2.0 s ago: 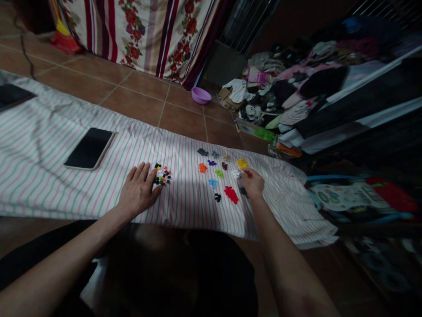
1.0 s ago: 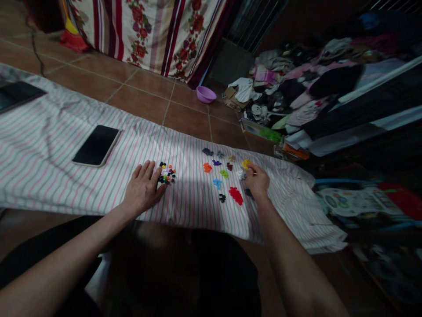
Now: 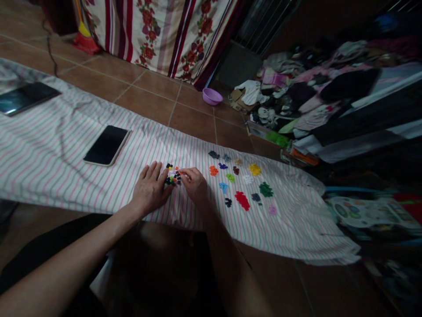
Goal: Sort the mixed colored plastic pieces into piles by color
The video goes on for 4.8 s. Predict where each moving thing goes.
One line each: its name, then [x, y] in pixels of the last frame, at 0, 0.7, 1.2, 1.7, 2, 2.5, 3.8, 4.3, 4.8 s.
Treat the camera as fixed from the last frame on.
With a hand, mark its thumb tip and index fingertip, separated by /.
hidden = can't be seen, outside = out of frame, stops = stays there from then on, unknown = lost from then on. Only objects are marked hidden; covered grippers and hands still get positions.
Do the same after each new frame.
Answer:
small white plastic piece: hidden hidden hidden hidden [173, 171] [177, 168] [208, 169] [244, 176] [254, 181]
left hand: [170, 185]/[169, 170] [167, 184]/[167, 170] [160, 179]/[166, 171] stops
right hand: [183, 175]/[178, 172] [177, 175]/[172, 173] [179, 174]/[171, 173] [174, 176]/[170, 174] [174, 174]/[170, 174] [180, 170]/[175, 169] [211, 172]/[207, 167] [246, 175]/[246, 173] [257, 183]/[259, 178]

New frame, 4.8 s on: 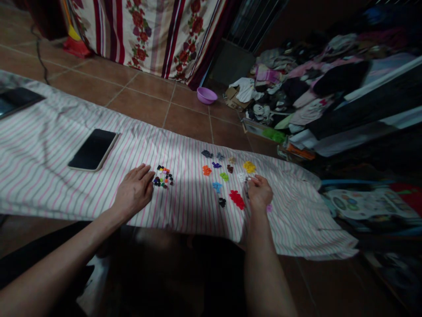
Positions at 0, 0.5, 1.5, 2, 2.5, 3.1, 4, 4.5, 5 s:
small white plastic piece: hidden hidden hidden hidden hidden hidden [166, 173] [196, 167] [238, 173]
right hand: [251, 181]/[254, 176] [248, 181]/[250, 176] [239, 175]/[237, 172] [187, 173]/[183, 173] [164, 179]/[160, 179] [162, 178]/[158, 179] [170, 177]/[166, 176] [202, 171]/[194, 168] [242, 174]/[240, 170]

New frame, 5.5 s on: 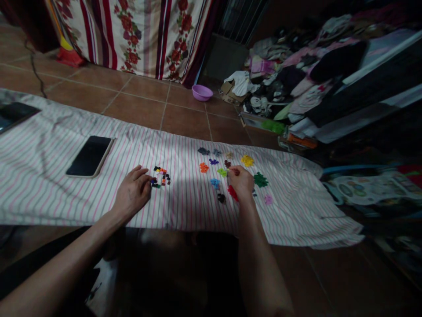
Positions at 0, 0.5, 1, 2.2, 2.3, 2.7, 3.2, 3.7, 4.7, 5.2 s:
small white plastic piece: hidden hidden hidden hidden hidden [164, 183] [169, 181] [172, 178] [232, 167] [229, 170]
right hand: [230, 171]/[229, 170] [228, 173]/[225, 171] [231, 172]/[227, 170] [169, 183]/[167, 185] [167, 183]/[166, 186] [165, 185]/[166, 187] [173, 185]/[167, 184] [176, 180]/[170, 180] [236, 168]/[233, 165] [233, 171]/[230, 168]

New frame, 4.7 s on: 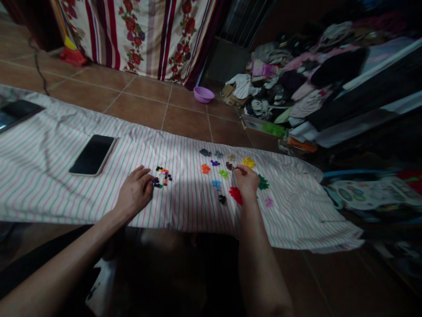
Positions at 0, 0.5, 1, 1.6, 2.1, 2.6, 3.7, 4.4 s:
small brown plastic piece: hidden hidden hidden hidden [165, 183] [166, 183] [228, 164] [230, 162]
right hand: [238, 170]/[235, 167] [234, 173]/[231, 169] [232, 173]/[230, 172] [198, 168]/[195, 170] [167, 186]/[163, 185] [169, 186]/[165, 187] [232, 163]/[231, 162] [233, 163]/[231, 161]

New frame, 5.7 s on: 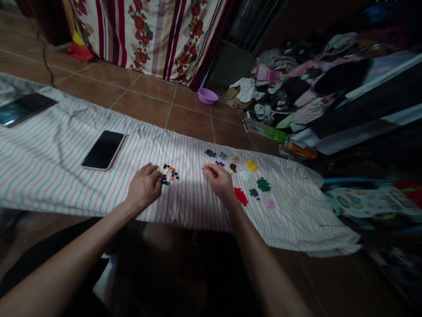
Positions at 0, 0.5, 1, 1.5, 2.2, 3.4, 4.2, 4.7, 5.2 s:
small black plastic piece: hidden hidden [176, 177] [180, 181] [208, 194] [229, 203] stops
left hand: [159, 178]/[162, 177] [159, 178]/[163, 177] [161, 177]/[163, 177] [160, 177]/[163, 176] [159, 178]/[162, 176] [159, 179]/[161, 177] [154, 179]/[158, 175] [152, 182]/[154, 170] [155, 181]/[154, 167]
right hand: [208, 170]/[203, 168] [176, 183]/[170, 178] [179, 179]/[176, 178] [182, 184]/[179, 181] [209, 197]/[208, 193] [232, 208]/[231, 202] [185, 179]/[180, 175] [181, 177]/[178, 174] [181, 179]/[179, 175]

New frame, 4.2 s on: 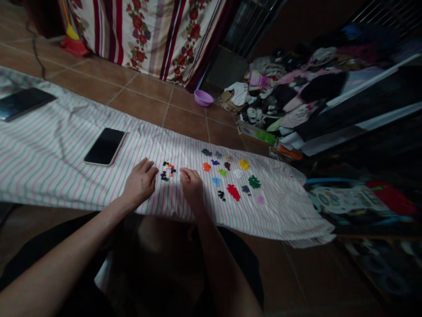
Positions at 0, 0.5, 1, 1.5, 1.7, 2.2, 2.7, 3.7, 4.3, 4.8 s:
small black plastic piece: [175, 171] [177, 171] [177, 172] [179, 181] [185, 185] [220, 196] [224, 198] hidden hidden hidden
left hand: [154, 175]/[158, 172] [153, 177]/[155, 166] stops
right hand: [184, 175]/[179, 171] [180, 174]/[177, 171] [180, 175]/[178, 172] [182, 184]/[176, 180] [187, 188]/[182, 184] [222, 202]/[218, 197] [228, 201]/[223, 195] [228, 198]/[224, 193] [183, 179]/[177, 176] [178, 172]/[171, 168]

